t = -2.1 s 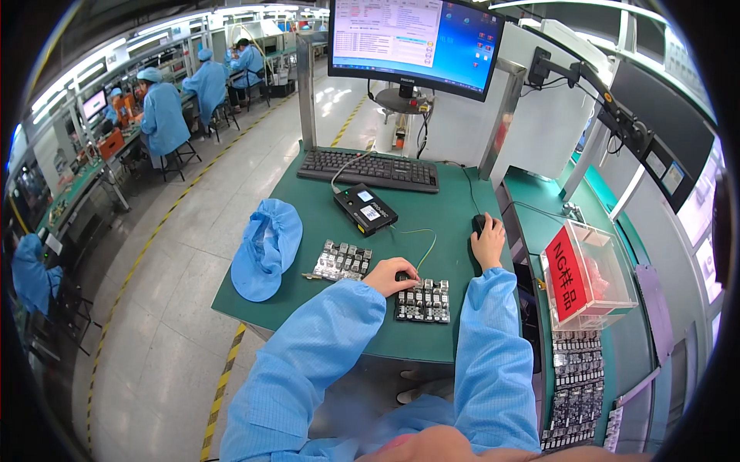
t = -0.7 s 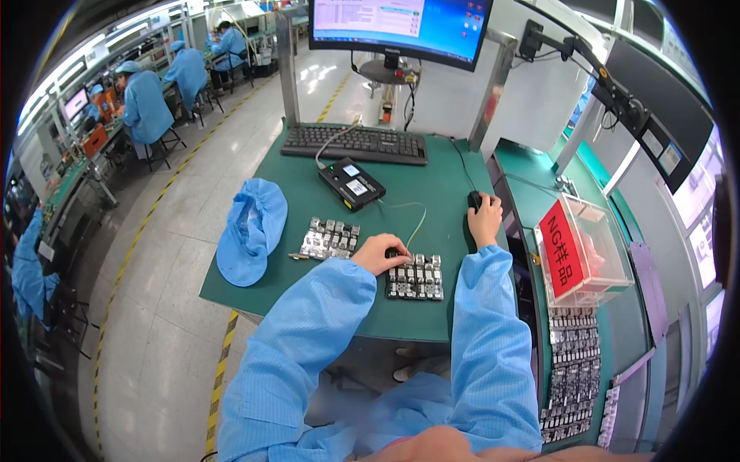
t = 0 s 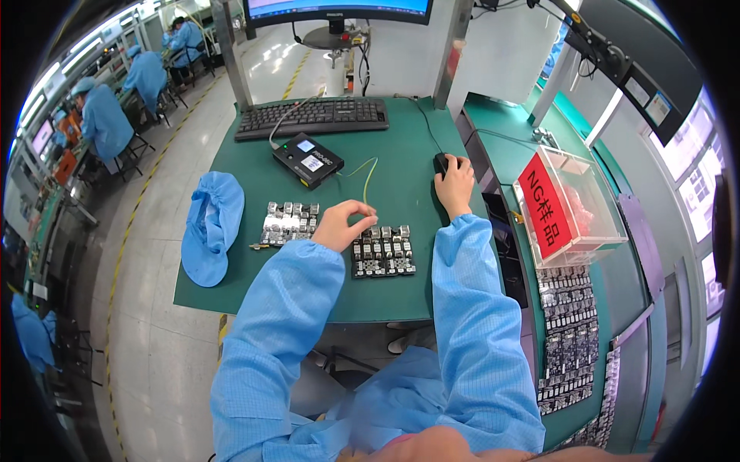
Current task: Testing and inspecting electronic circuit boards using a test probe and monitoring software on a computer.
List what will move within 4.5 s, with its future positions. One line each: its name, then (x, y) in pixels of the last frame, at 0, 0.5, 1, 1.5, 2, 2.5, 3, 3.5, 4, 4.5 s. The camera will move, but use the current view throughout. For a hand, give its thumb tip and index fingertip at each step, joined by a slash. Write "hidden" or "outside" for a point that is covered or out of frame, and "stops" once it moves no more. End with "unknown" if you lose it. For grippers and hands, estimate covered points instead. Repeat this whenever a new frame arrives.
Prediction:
yellow test probe cable: (369, 177) (396, 188) (401, 188) stops
left hand: (376, 224)/(371, 219) (398, 230)/(391, 228) (400, 231)/(393, 228) (402, 234)/(394, 230) unknown
right hand: (442, 175)/(449, 156) (442, 175)/(448, 157) (443, 175)/(449, 156) (443, 173)/(449, 156) (439, 166)/(442, 153) (439, 167)/(442, 154) (439, 166)/(442, 154) (437, 166)/(441, 152) (482, 178)/(481, 181) (480, 178)/(480, 188)

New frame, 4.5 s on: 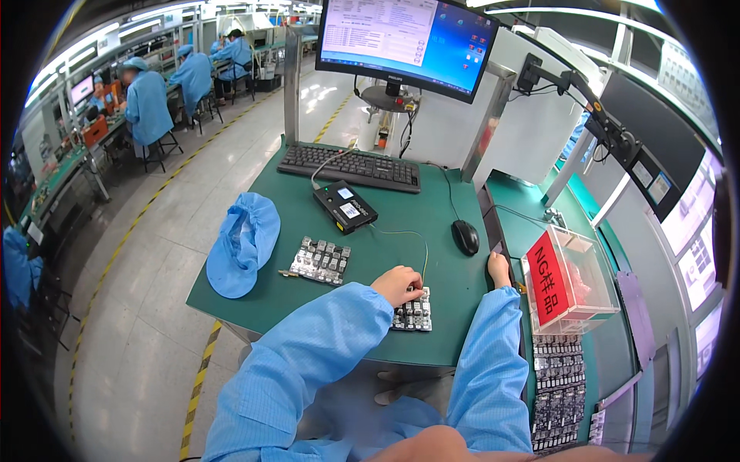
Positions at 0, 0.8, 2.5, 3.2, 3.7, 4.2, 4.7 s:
circuit board panel: (320, 261) (320, 261) (457, 304) stops
right hand: (492, 250)/(490, 259) (359, 224)/(359, 202) (467, 326)/(452, 277) (427, 443)/(389, 433) (449, 443)/(417, 424) (446, 451)/(421, 435) (451, 450)/(419, 438)

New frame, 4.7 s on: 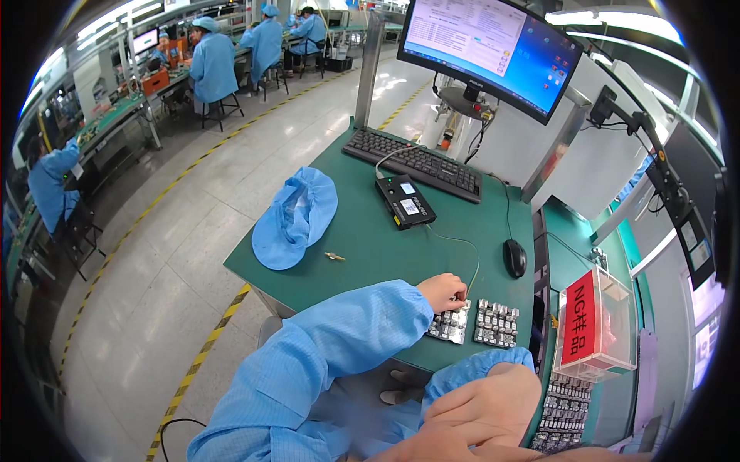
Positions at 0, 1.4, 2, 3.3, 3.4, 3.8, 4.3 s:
yellow test probe cable: (479, 258) (462, 255) stops
left hand: (462, 307)/(457, 301) (447, 296)/(445, 291) (445, 288)/(441, 284) stops
right hand: outside/(433, 450) outside (517, 349)/(524, 345) (510, 348)/(521, 346) stops

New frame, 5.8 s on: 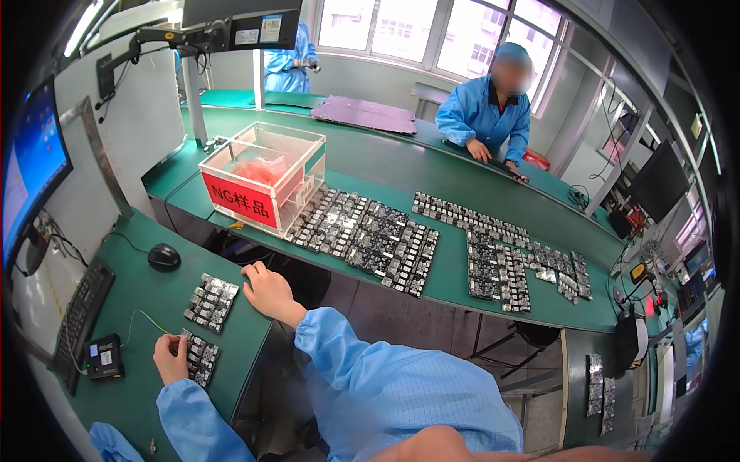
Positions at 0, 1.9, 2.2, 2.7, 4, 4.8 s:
left hand: (180, 340)/(175, 344) (181, 337)/(177, 342) (181, 341)/(176, 345) (191, 341)/(184, 344) (194, 334)/(188, 336) (195, 333)/(189, 335)
right hand: (246, 286)/(247, 273) (381, 79)/(355, 10) (336, 83)/(301, 29) (197, 384)/(151, 440) outside outside

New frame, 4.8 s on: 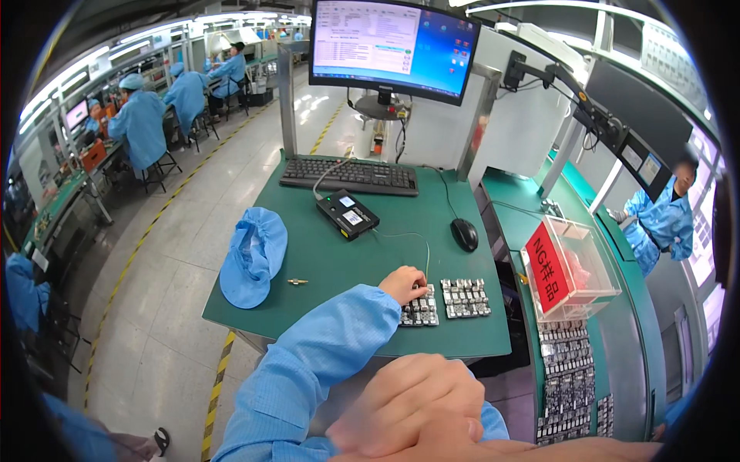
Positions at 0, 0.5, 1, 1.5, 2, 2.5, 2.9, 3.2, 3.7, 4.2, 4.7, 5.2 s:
yellow test probe cable: (428, 247) (427, 250) (424, 250) (395, 223) (397, 224) (405, 229) (400, 233) (395, 240) (414, 251) stops
circuit board panel: (419, 307) (419, 307) (419, 307) (414, 335) (470, 307) (454, 306) (409, 311) stops
left hand: (425, 292)/(420, 288) (425, 292)/(418, 289) (422, 288)/(416, 284) (403, 256)/(401, 260) (403, 258)/(401, 261) (406, 263)/(403, 265) (402, 268)/(400, 270) (395, 278)/(393, 278) (404, 295)/(398, 292) stops
right hand: (492, 419)/(384, 409) (494, 260)/(491, 261) (447, 297)/(452, 279) (411, 361)/(411, 339) (492, 314)/(487, 307) (473, 318)/(474, 310) (416, 328)/(411, 319) (409, 337)/(406, 324) (427, 327)/(424, 316) (428, 329)/(422, 318) (425, 331)/(419, 320) (426, 330)/(417, 322)

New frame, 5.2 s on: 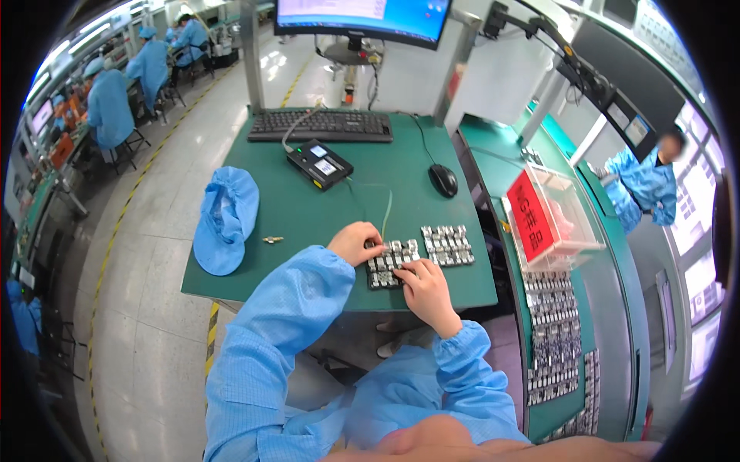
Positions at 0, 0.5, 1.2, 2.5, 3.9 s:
yellow test probe cable: (390, 202) (400, 207) (412, 202) (403, 198) (400, 202)
left hand: (382, 249)/(375, 246) (394, 249)/(388, 245) (401, 249)/(398, 247) (394, 250)/(388, 246) (391, 250)/(385, 247)
right hand: (409, 281)/(399, 273) (424, 253)/(415, 257) (454, 184)/(463, 155) (439, 179)/(442, 167) (434, 172)/(438, 159)

